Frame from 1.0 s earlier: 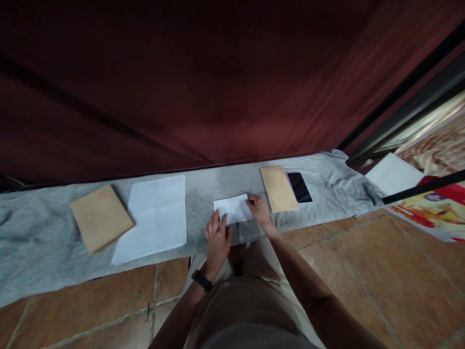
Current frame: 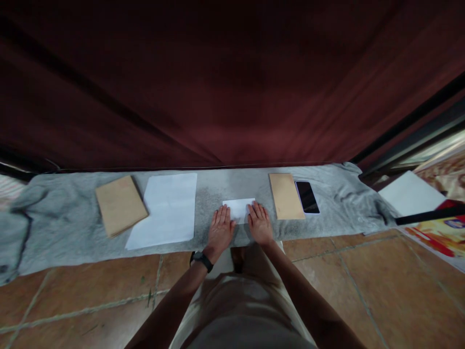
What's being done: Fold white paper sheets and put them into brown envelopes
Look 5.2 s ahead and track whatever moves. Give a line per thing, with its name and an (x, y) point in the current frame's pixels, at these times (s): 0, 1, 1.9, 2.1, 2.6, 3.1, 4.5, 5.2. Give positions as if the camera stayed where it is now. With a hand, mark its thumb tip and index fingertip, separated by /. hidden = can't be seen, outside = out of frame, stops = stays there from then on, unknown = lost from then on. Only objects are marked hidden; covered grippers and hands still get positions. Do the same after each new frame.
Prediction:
left hand: (234, 222)/(231, 209) (237, 230)/(240, 219) (240, 239)/(237, 222) (245, 238)/(243, 222) (239, 229)/(239, 218) (240, 230)/(239, 215) (233, 227)/(240, 214) (232, 223)/(232, 209)
right hand: (250, 217)/(249, 206) (240, 221)/(237, 210) (256, 221)/(252, 209) (249, 226)/(245, 215) (256, 215)/(253, 207) (254, 204)/(253, 205) (252, 219)/(246, 208) (254, 221)/(253, 209)

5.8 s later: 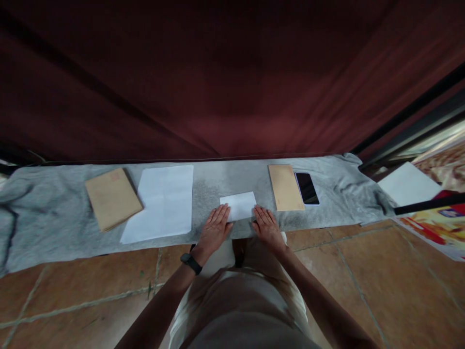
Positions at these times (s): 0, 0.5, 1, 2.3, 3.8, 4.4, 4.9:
left hand: (231, 223)/(230, 209) (231, 223)/(231, 210) (242, 213)/(241, 201) (230, 215)/(227, 202) (240, 225)/(238, 211) (242, 212)/(241, 200) (242, 214)/(240, 202)
right hand: (254, 224)/(253, 210) (253, 217)/(250, 207) (248, 207)/(245, 198) (253, 210)/(250, 198) (257, 227)/(252, 215) (257, 226)/(252, 215) (248, 204)/(244, 196)

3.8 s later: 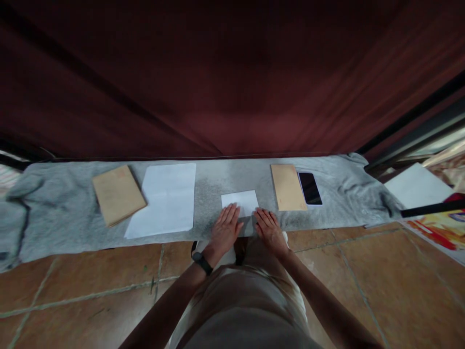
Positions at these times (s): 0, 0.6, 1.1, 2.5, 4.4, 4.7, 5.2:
left hand: (241, 224)/(239, 210) (243, 211)/(242, 198) (243, 213)/(241, 201) (241, 216)/(241, 203) (113, 210)/(102, 216) (110, 212)/(102, 217) unknown
right hand: (258, 226)/(253, 214) (257, 225)/(253, 214) (250, 203)/(246, 195) (256, 198)/(253, 197) (253, 210)/(251, 200) stops

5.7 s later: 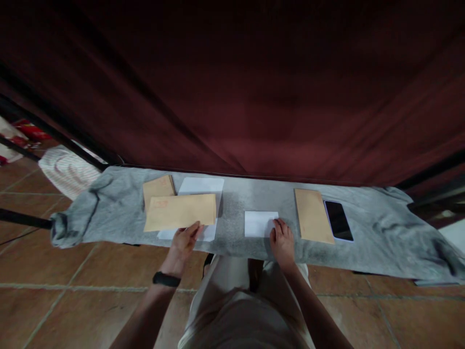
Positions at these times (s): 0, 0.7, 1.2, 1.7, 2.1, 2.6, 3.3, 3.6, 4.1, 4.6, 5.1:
brown envelope: (181, 211) (190, 218) (186, 219) (189, 220) (200, 221) (199, 228) (196, 222) stops
left hand: (199, 224)/(193, 223) (209, 231)/(200, 235) (203, 233)/(192, 241) unknown
right hand: (275, 232)/(273, 221) (253, 229)/(249, 219) (216, 222)/(215, 223) (213, 221)/(213, 223) (219, 220)/(220, 222) unknown

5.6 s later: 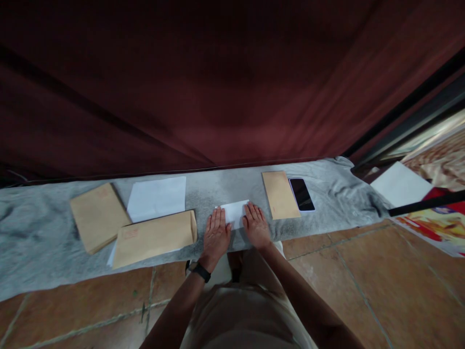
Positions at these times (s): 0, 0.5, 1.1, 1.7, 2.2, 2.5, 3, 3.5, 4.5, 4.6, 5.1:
left hand: (229, 225)/(224, 210) (224, 228)/(217, 214) (224, 228)/(218, 214) (239, 228)/(235, 213) (232, 225)/(227, 211) (237, 219)/(235, 206) (243, 222)/(244, 208) (224, 228)/(221, 215) (233, 233)/(225, 219) (232, 233)/(224, 219) (230, 222)/(226, 209)
right hand: (244, 219)/(244, 206) (251, 220)/(250, 208) (253, 227)/(251, 214) (250, 235)/(248, 221) (250, 236)/(248, 221) (250, 236)/(248, 222) (250, 223)/(245, 213) (248, 222)/(245, 210) (243, 217)/(242, 205) (245, 216)/(244, 204) (248, 222)/(246, 209)

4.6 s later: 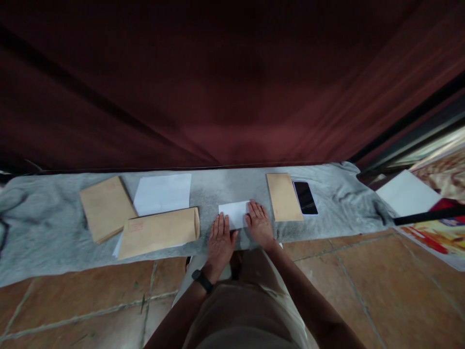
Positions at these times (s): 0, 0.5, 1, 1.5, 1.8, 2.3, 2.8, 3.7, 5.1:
folded white paper sheet: (235, 215) (238, 214) (236, 218) (238, 216) (251, 207) (244, 217) (241, 214) stops
left hand: (235, 232)/(227, 218) (233, 221)/(229, 208) (225, 217)/(221, 212) (230, 215)/(228, 212) (230, 218)/(228, 213) (228, 216)/(228, 206) (225, 210)/(222, 201) (244, 249)/(242, 228) (237, 244)/(235, 224)
right hand: (248, 217)/(248, 204) (250, 222)/(250, 209) (252, 229)/(251, 216) (251, 228)/(245, 214) (253, 216)/(247, 216) (243, 233)/(238, 240) (245, 224)/(240, 213) (235, 215)/(231, 207) (253, 221)/(251, 209)

